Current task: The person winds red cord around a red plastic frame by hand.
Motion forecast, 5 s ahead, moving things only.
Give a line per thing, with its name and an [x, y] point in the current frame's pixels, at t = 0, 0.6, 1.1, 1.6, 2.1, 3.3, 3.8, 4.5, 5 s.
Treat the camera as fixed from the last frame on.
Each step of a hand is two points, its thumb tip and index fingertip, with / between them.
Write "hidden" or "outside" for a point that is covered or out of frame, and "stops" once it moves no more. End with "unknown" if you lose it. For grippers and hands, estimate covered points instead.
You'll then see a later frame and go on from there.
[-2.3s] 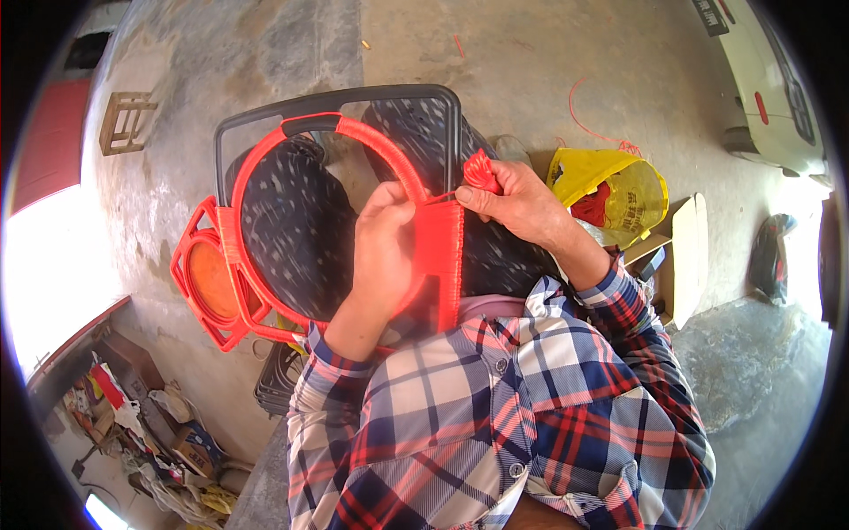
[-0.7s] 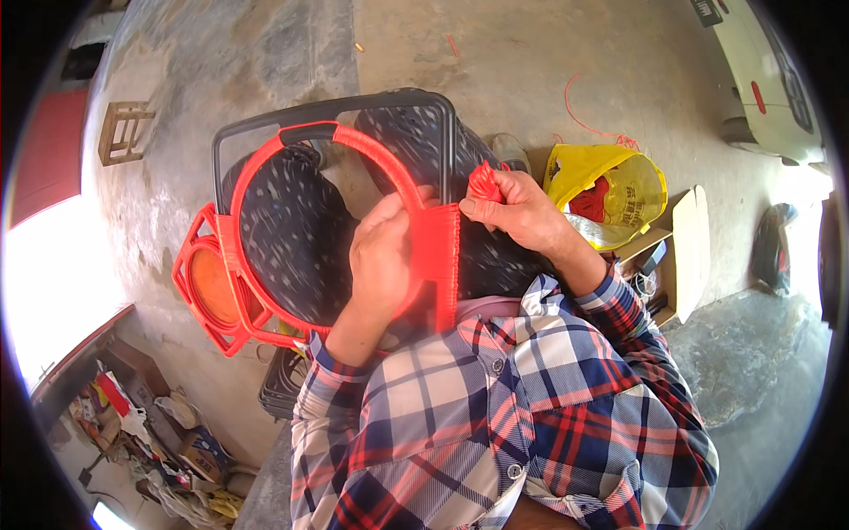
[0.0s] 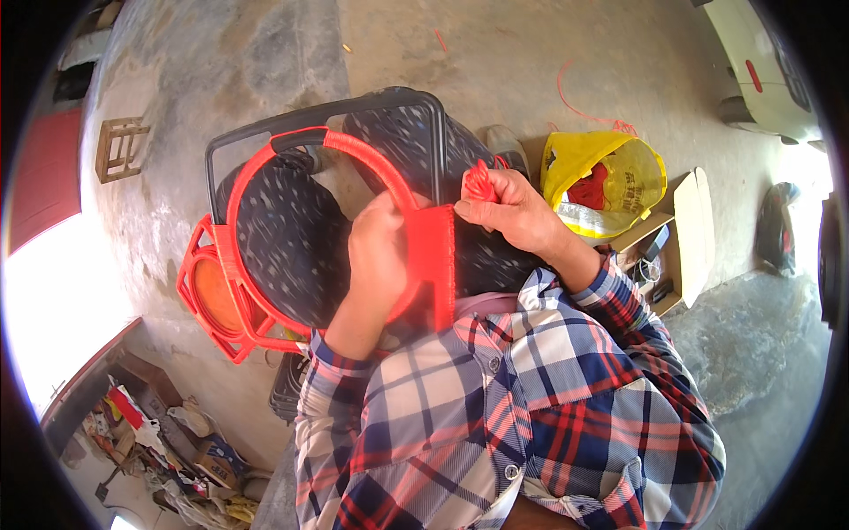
red ring frame with black rim: [330, 228] [336, 226] [312, 226] [298, 231] [239, 346] [322, 232] [318, 233] [323, 232] [325, 236]
bundle of red cord: [479, 185] [496, 180] [501, 191] [453, 211] [469, 382] [459, 209] [437, 150] [620, 149] [453, 170]
left hand: [393, 215]/[418, 198] [416, 217]/[433, 194] [385, 215]/[400, 195] [349, 221]/[374, 195] [214, 382]/[329, 291] [368, 198]/[383, 189] [328, 208]/[349, 203] [376, 211]/[385, 187] [383, 214]/[397, 215]
right hand: [459, 206]/[473, 214] [475, 199]/[489, 208] [506, 192]/[478, 180] [428, 244]/[445, 239] [471, 397]/[472, 369] [428, 190]/[423, 116] [448, 161]/[438, 136] [632, 104]/[633, 116] [438, 194]/[454, 201]

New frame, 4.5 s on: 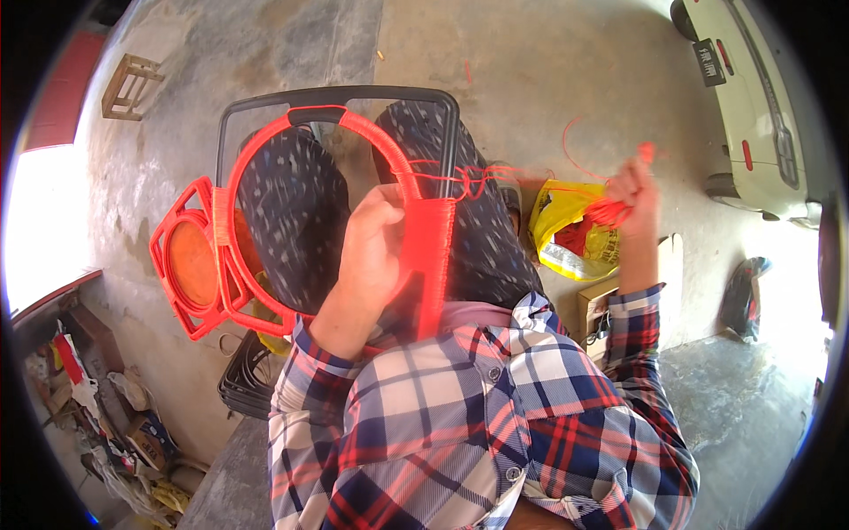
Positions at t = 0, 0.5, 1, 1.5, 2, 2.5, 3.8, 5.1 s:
bundle of red cord: [618, 201] [476, 187] [479, 184] [477, 184] [507, 181] [534, 184] [502, 188] [514, 171]
left hand: [392, 210]/[404, 190] [400, 213]/[412, 217] [402, 216]/[416, 210] [404, 214]/[417, 202] [402, 208]/[416, 178] [401, 200]/[415, 190] [409, 211]/[421, 193] [442, 192]/[447, 191]
right hand: [636, 163]/[636, 174] [458, 205]/[469, 216] [461, 207]/[473, 216] [460, 206]/[471, 216] [488, 196]/[493, 208] [515, 190]/[506, 185] [490, 199]/[493, 208] [539, 185]/[543, 187]

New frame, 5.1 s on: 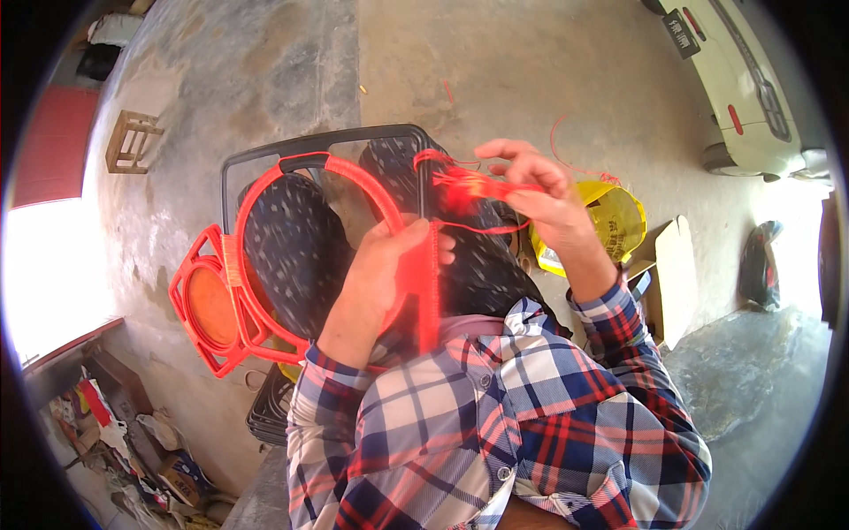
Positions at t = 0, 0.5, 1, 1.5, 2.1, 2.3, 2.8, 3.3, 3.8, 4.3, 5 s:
red ring frame with black rim: [332, 248] [293, 261] [311, 264] [308, 263] [321, 254] [317, 257] [301, 262] [311, 259] stops
bundle of red cord: [480, 188] [706, 254] [433, 221] [514, 171] [409, 164] [421, 156] [656, 212] [443, 208] [477, 147] [413, 155] [559, 226]
left hand: [419, 218]/[427, 216] [359, 210]/[370, 214] [389, 221]/[399, 224] [378, 215]/[388, 220] [406, 220]/[405, 223] [399, 218]/[399, 221] [377, 215]/[377, 219] [388, 215]/[390, 219] [386, 221]/[393, 213] [359, 216]/[374, 184] [403, 216]/[404, 219]
right hand: [505, 197]/[513, 198] [745, 220]/[733, 218] [431, 229]/[432, 215] [501, 187]/[489, 168] [390, 176]/[382, 150] [447, 169]/[450, 141] [683, 179]/[675, 195] [439, 218]/[435, 211] [468, 161]/[467, 154] [417, 163]/[431, 151] [605, 223]/[591, 195]

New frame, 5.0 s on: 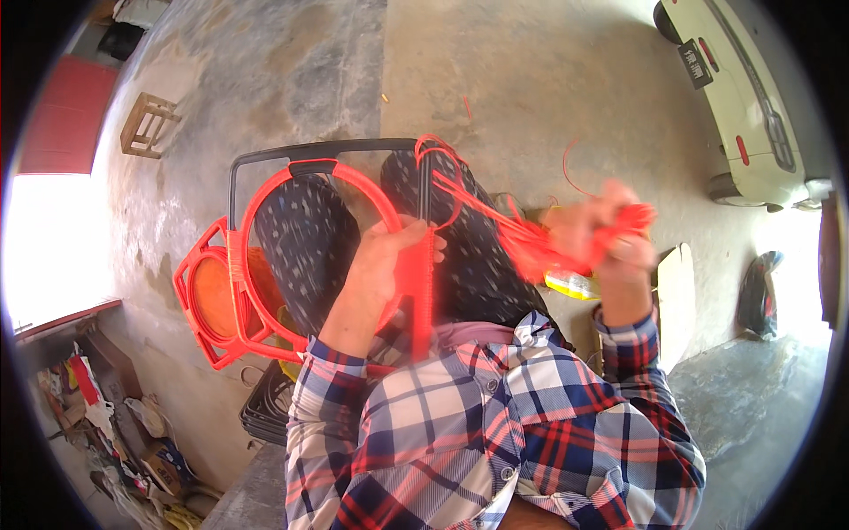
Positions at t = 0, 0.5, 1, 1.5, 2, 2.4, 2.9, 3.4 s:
red ring frame with black rim: [332, 258] [338, 250] [334, 255] [334, 253] [324, 260] [320, 260] [313, 259] [340, 254]
bundle of red cord: [577, 241] [716, 234] [480, 211] [464, 219] [554, 198] [663, 215] [647, 200] [431, 184]
left hand: [424, 222]/[424, 225] [430, 224]/[430, 227] [425, 221]/[426, 224] [421, 217]/[425, 224] [404, 218]/[412, 220] [401, 221]/[400, 224] [385, 220]/[386, 222] [427, 228]/[427, 230]
right hand: [619, 242]/[608, 214] [748, 215]/[739, 209] [471, 229]/[474, 218] [464, 228]/[466, 217] [556, 192]/[546, 191] [691, 195]/[685, 198] [666, 185]/[657, 182] [436, 199]/[419, 144]

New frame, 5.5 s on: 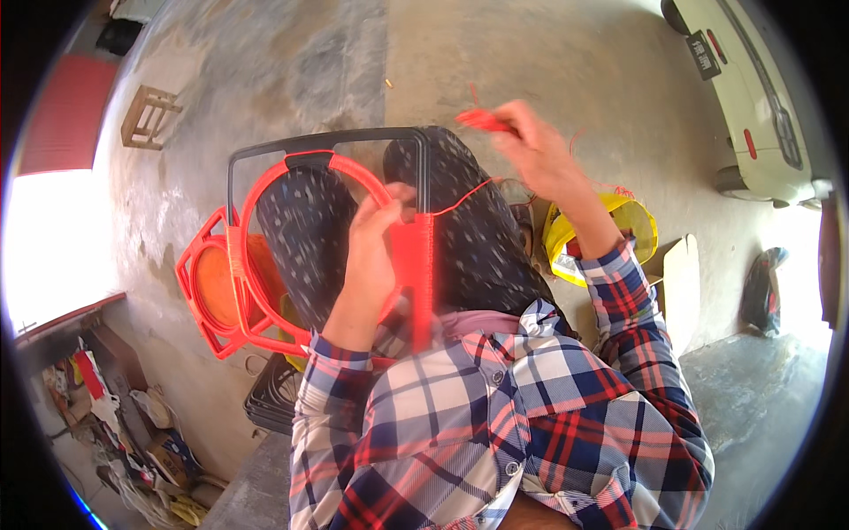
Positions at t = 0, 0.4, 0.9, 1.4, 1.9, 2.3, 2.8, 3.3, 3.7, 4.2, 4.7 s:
bundle of red cord: [491, 125] [437, 149] [484, 174] [735, 269] [466, 189] [555, 181] [429, 178] [503, 210] [693, 233] [464, 194] [505, 145]
left hand: [395, 208]/[400, 187] [383, 198]/[410, 181] [420, 205]/[429, 207] [408, 201]/[414, 205] [416, 204]/[425, 208] [403, 203]/[409, 205] [423, 218]/[423, 218] [410, 208]/[416, 210] [393, 205]/[402, 207] [411, 206]/[423, 204] [403, 212]/[409, 193]
right hand: [498, 144]/[494, 128] [436, 169]/[447, 143] [515, 169]/[511, 173] [769, 251]/[762, 263] [465, 194]/[464, 182] [534, 186]/[534, 177] [434, 189]/[418, 148] [520, 195]/[517, 176] [717, 212]/[711, 225] [457, 212]/[455, 206] [495, 156]/[493, 143]

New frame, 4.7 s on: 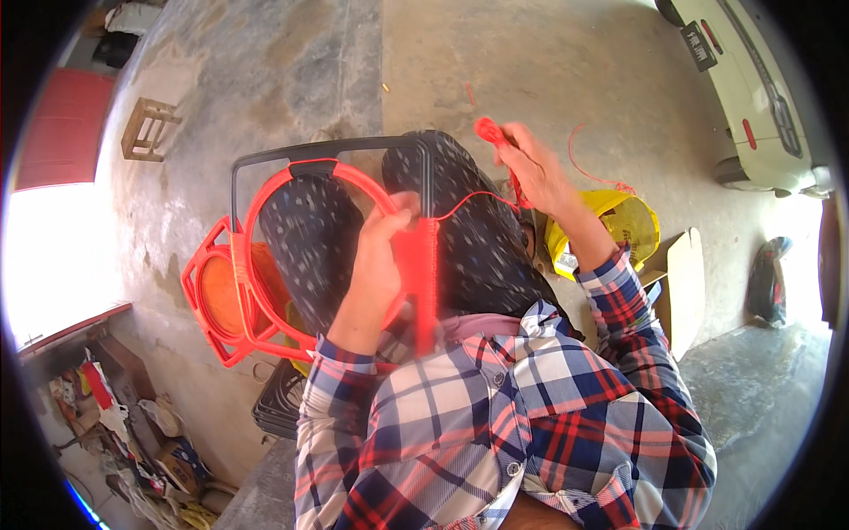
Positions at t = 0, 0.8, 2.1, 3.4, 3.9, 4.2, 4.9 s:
bundle of red cord: [501, 146] [430, 164] [542, 170] [693, 213] [471, 201] [495, 200] [432, 149]
left hand: [402, 217]/[408, 197] [406, 205]/[422, 202] [416, 214]/[418, 216] [404, 209]/[403, 212] [414, 207]/[419, 202] [414, 217]/[415, 215] [385, 199]/[423, 188]
right hand: [492, 158]/[489, 144] [467, 194]/[471, 185] [525, 180]/[516, 169] [714, 201]/[709, 208] [464, 218]/[461, 217] [489, 215]/[492, 214] [452, 183]/[471, 166]

